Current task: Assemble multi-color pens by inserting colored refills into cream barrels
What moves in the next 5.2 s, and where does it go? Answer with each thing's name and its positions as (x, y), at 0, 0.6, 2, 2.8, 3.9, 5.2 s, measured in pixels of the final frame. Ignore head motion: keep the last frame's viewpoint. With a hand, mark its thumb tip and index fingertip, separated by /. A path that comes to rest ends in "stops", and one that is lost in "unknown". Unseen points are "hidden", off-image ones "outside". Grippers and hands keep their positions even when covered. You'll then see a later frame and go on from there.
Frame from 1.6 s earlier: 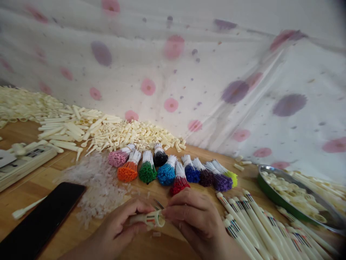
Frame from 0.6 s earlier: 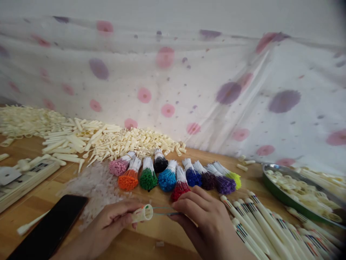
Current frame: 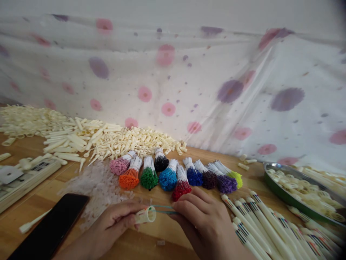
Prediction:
cream pen barrel: (143, 216) (143, 217) (144, 219) (144, 220) (124, 191) (131, 198)
teal tweezers: (168, 209) (167, 211) (167, 212) (169, 214) (164, 209) (167, 217)
left hand: (138, 215)/(149, 209) (139, 215)/(149, 209) (143, 215)/(151, 210) (141, 221)/(151, 211) (129, 193)/(128, 185) (134, 198)/(135, 193)
right hand: (173, 211)/(172, 216) (174, 210)/(172, 217) (177, 211)/(174, 221) (176, 211)/(182, 226) (168, 216)/(170, 213) (161, 166)/(162, 161)

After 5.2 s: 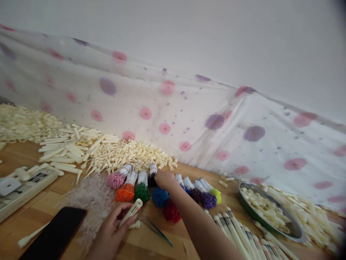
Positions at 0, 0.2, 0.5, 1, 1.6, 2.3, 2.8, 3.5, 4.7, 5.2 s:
cream pen barrel: (131, 212) (132, 213) (137, 206) (144, 188) (139, 187) (139, 186) (141, 192) (145, 201) (140, 200) (152, 203)
light blue refill: hidden hidden hidden (178, 193) (164, 181) hidden hidden hidden hidden hidden
black refill: hidden hidden hidden hidden hidden hidden (149, 199) (155, 204) (160, 202) (179, 201)
black refill: hidden hidden hidden hidden hidden hidden hidden (159, 212) (172, 212) (172, 212)
left hand: (135, 213)/(134, 208) (136, 215)/(135, 209) (141, 206)/(141, 203) (145, 191)/(148, 187) (139, 189)/(141, 186) (140, 189)/(141, 185) unknown
right hand: (155, 181)/(156, 176) (152, 181)/(154, 175) (154, 185)/(154, 181) (192, 196)/(191, 205) (167, 182)/(166, 185) (156, 178)/(157, 178) (153, 197)/(154, 205) (156, 204)/(156, 214) (169, 202)/(166, 209) (196, 194)/(196, 208)

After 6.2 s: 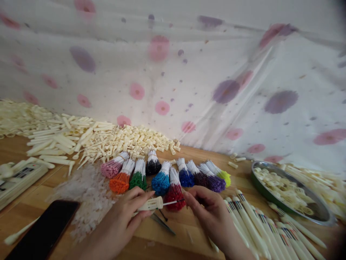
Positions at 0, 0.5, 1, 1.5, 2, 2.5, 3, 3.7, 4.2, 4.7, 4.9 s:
cream pen barrel: (149, 205) (150, 207) (151, 210) (145, 207) (144, 218) (148, 216) (152, 213) (149, 212) (129, 186) (133, 190) (140, 194)
black refill: (169, 203) (164, 205) (163, 208) hidden hidden hidden hidden hidden hidden hidden hidden
left hand: (147, 209)/(157, 195) (147, 210)/(158, 197) (148, 214)/(159, 200) (142, 214)/(150, 202) (141, 223)/(149, 214) (148, 221)/(155, 215) (144, 215)/(157, 208) (142, 212)/(150, 209) (130, 188)/(127, 188) (133, 194)/(133, 193) (143, 197)/(142, 197)
right hand: (184, 192)/(187, 210) (177, 192)/(180, 212) (177, 201)/(172, 207) (174, 213)/(173, 216) (168, 219)/(160, 222) (169, 212)/(162, 220) (168, 215)/(162, 220) (174, 223)/(162, 220) (164, 177)/(167, 181) (167, 176)/(168, 181) (169, 178)/(172, 183)

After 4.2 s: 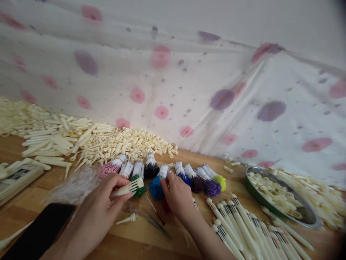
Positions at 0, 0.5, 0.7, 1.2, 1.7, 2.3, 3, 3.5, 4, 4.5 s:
cream pen barrel: (128, 188) (133, 193) (139, 197) (155, 200) (149, 190) (152, 198) (156, 205) (155, 205) (161, 203) (160, 201)
light blue refill: hidden hidden hidden hidden (182, 199) (179, 209) (179, 214) (178, 212) (179, 206) (174, 205)
left hand: (130, 191)/(126, 190) (132, 197)/(132, 195) (142, 200)/(141, 200) (165, 187)/(160, 191) (148, 192)/(154, 189) (146, 197)/(156, 194) (149, 203)/(160, 201) (147, 203)/(160, 201) (155, 202)/(161, 196) (154, 200)/(162, 195)
right hand: (163, 180)/(165, 185) (165, 179)/(166, 185) (167, 182)/(169, 187) (173, 191)/(172, 202) (199, 211)/(204, 223) (195, 218)/(197, 231) (191, 220)/(193, 234) (195, 218)/(199, 233) (188, 209)/(189, 210) (178, 212)/(170, 204)

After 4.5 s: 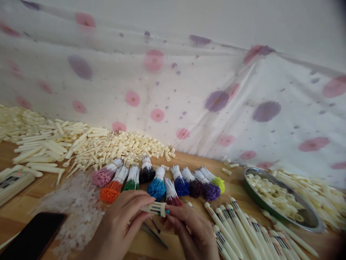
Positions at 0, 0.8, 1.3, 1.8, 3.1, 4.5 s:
cream pen barrel: (152, 208) (157, 213) (158, 212) (155, 212) (156, 218) (140, 198)
teal tweezers: (156, 237) (156, 237) (156, 237) (156, 237) (156, 237) (185, 202)
light blue refill: (167, 212) (162, 213) (163, 213) (169, 212) (169, 221) (151, 195)
left hand: (146, 207)/(154, 202) (147, 216)/(159, 207) (146, 218)/(159, 208) (149, 212)/(156, 206) (149, 220)/(161, 212) (144, 202)/(145, 195)
right hand: (171, 219)/(163, 211) (169, 217)/(159, 222) (171, 212)/(161, 220) (172, 215)/(157, 221) (174, 221)/(174, 225) (183, 203)/(176, 198)

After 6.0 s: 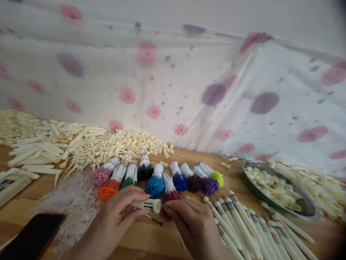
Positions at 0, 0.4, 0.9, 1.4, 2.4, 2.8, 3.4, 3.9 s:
cream pen barrel: (146, 205) (146, 206) (132, 191) (139, 194) (157, 217) (149, 207) (157, 221) (157, 223)
teal tweezers: (167, 207) (165, 210) (142, 241) (160, 244) stops
light blue refill: (151, 207) (150, 208) (137, 190) (143, 194) hidden hidden hidden hidden
dark purple refill: hidden hidden hidden hidden (175, 203) (185, 214) (180, 226) (176, 230)
left hand: (141, 206)/(149, 200) (140, 205)/(146, 202) (133, 192)/(131, 192) (141, 198)/(140, 197) (164, 210)/(161, 212) (145, 209)/(152, 205) (146, 218)/(158, 217) (144, 218)/(157, 220)
right hand: (171, 207)/(165, 211) (168, 211)/(163, 211) (152, 243)/(152, 233) (181, 194)/(183, 200) (185, 216)/(191, 224) (210, 231)/(225, 243) (197, 238)/(210, 254) (188, 238)/(196, 254)

